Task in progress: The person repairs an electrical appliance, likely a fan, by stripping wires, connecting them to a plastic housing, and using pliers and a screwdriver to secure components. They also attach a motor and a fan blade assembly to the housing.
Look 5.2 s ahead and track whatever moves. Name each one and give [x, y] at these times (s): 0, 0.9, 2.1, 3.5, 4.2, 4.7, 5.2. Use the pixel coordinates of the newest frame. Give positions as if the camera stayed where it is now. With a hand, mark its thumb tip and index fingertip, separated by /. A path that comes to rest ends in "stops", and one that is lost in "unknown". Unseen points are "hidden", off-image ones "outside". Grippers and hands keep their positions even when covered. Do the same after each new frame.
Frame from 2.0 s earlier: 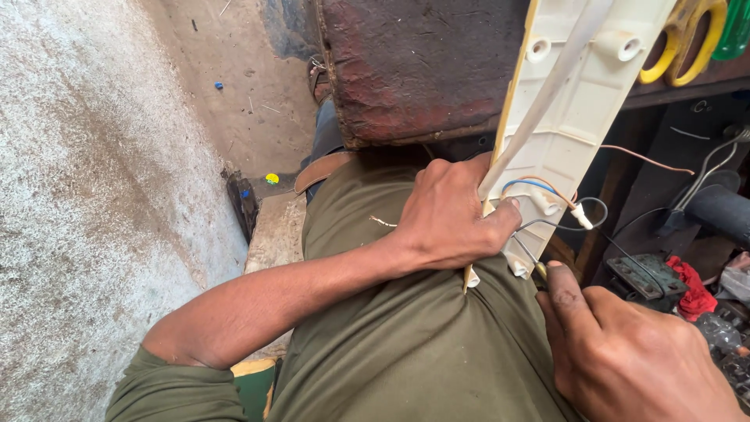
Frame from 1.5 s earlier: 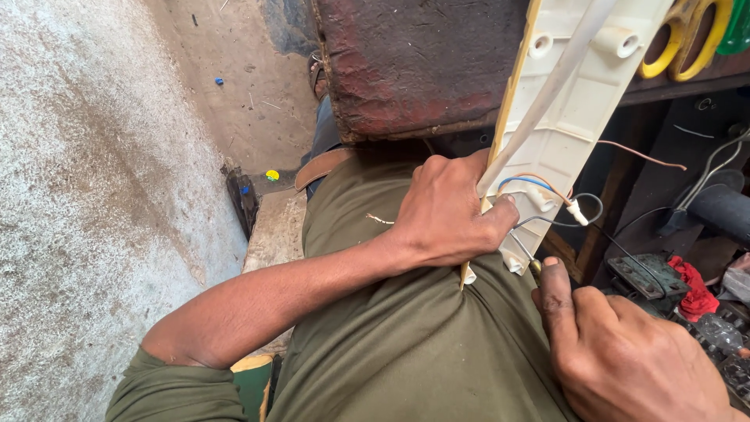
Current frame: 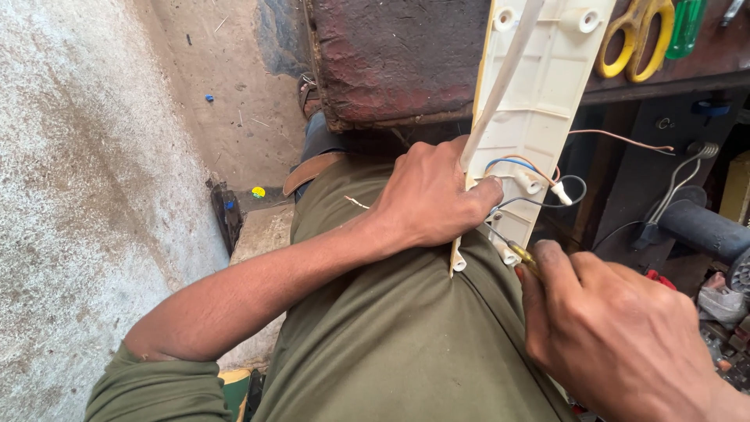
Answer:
cream plastic fan housing with motor: [527, 111] [536, 94] [533, 92] [532, 92] [531, 93] [526, 96] [526, 97]
small yellow screwdriver: [520, 252] [502, 243] [513, 240] [519, 224] [521, 230] [526, 240] [525, 240]
right hand: [537, 281]/[550, 252] [532, 276]/[535, 240] [554, 287]/[539, 234] [541, 259]/[536, 237] [563, 282]/[538, 218] [542, 272]/[542, 235] [535, 271]/[540, 243]

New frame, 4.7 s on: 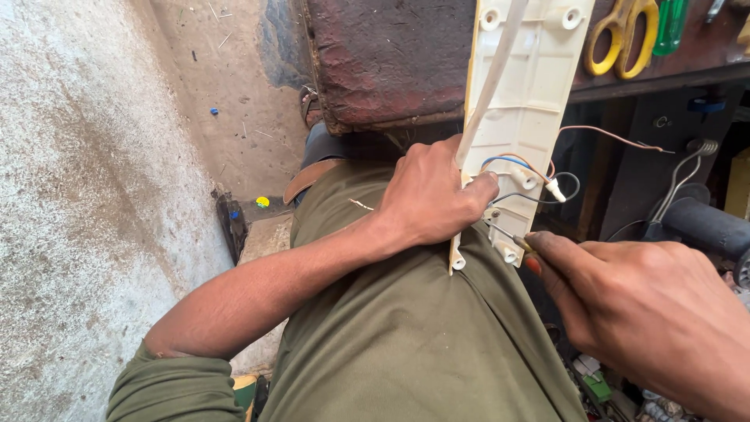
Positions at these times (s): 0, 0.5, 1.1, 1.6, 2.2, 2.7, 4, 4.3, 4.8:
small yellow screwdriver: [521, 244] [521, 244] [507, 240] [494, 232] [505, 238] [502, 240] [499, 246] [516, 253] [519, 250]
left hand: [489, 177]/[483, 155] [488, 178]/[481, 160] [487, 179]/[479, 160] [480, 176]/[475, 157] [481, 178]/[468, 165] [481, 180]/[471, 164] [484, 182]/[476, 163] stops
right hand: [538, 275]/[537, 239] [531, 275]/[535, 247] [520, 270]/[541, 269] [548, 286]/[519, 230] [553, 289]/[539, 257] [554, 290]/[545, 261] [545, 301]/[545, 271] [559, 300]/[552, 255] [549, 294]/[558, 249]

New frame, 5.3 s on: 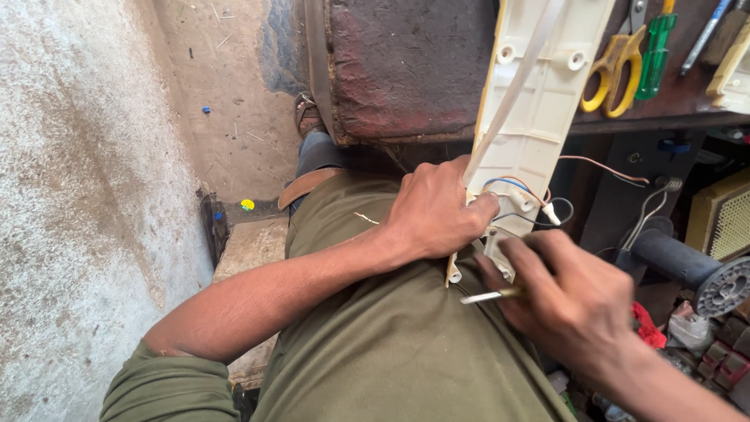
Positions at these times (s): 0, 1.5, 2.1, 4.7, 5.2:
small yellow screwdriver: [504, 293] [496, 268] [504, 272] hidden hidden
right hand: [487, 259]/[506, 239] [481, 243]/[498, 226] [486, 242]/[502, 228] unknown

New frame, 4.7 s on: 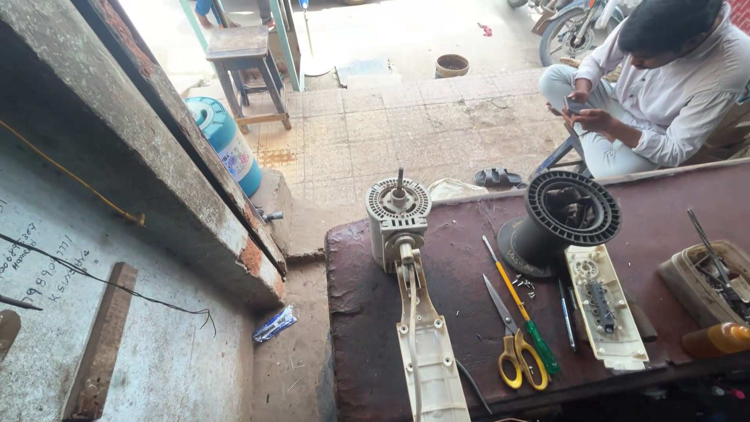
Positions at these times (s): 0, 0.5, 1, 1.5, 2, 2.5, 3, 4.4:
cream plastic fan housing with motor: hidden hidden hidden [430, 350] [437, 360] stops
grey power cord with white connectors: [472, 387] [472, 387] [472, 387] [472, 387] [472, 387] [472, 387] [472, 387] outside

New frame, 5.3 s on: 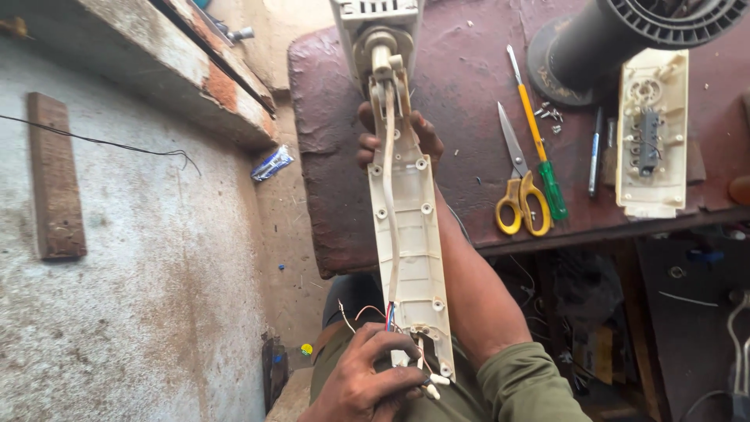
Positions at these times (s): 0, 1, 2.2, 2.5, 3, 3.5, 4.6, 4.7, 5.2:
cream plastic fan housing with motor: [404, 193] [425, 163] [413, 222] [413, 222] [413, 222] [413, 222] [405, 152] [412, 152] [429, 107]
small yellow screwdriver: hidden [424, 63] [446, 139] stops
grey power cord with white connectors: [434, 382] hidden [271, 249] [287, 254] [354, 310] [336, 350] hidden hidden [479, 193]
left hand: [415, 391]/[420, 375] [307, 276]/[317, 267] [222, 244]/[211, 244] [243, 236]/[250, 217] [292, 297]/[322, 263] [337, 288]/[371, 274] [303, 299]/[300, 297] [315, 288]/[314, 288] [362, 190]/[367, 177]
right hand: [425, 115]/[382, 93] [370, 81]/[390, 59] [386, 198]/[399, 179] [298, 291]/[329, 253] [309, 332]/[315, 323] [333, 368]/[339, 357] [346, 218]/[401, 178] [346, 192]/[406, 155] [379, 159]/[414, 106]

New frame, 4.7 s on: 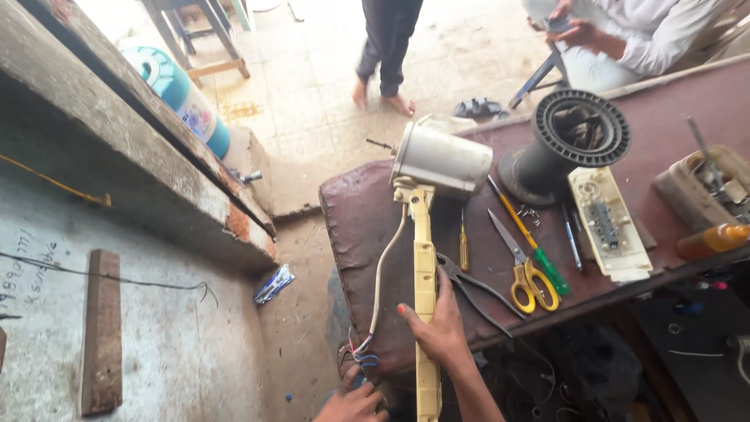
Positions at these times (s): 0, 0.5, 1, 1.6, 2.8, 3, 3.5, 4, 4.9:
cream plastic fan housing with motor: [425, 258] [429, 219] [428, 246] [429, 272] [462, 282] [463, 282] [449, 283] [436, 184] [434, 178]
green-handled screwdriver with yellow shaft: [537, 252] [537, 252] [537, 252] [537, 252] [505, 170] [455, 151] [455, 140] hidden hidden
left hand: [375, 414]/[374, 414] [402, 302]/[403, 290] [422, 256]/[424, 234] [430, 243]/[423, 224] [425, 233]/[425, 220] [424, 233]/[425, 220] [422, 233]/[426, 221] [420, 225]/[441, 222] [416, 233]/[426, 224]
right hand: [400, 308]/[440, 265] [420, 273]/[434, 225] [448, 279]/[467, 250] [489, 259]/[496, 250] [514, 161]/[525, 141] [456, 149]/[487, 123] [432, 118]/[451, 95] [409, 148]/[399, 139] [412, 64]/[403, 65]

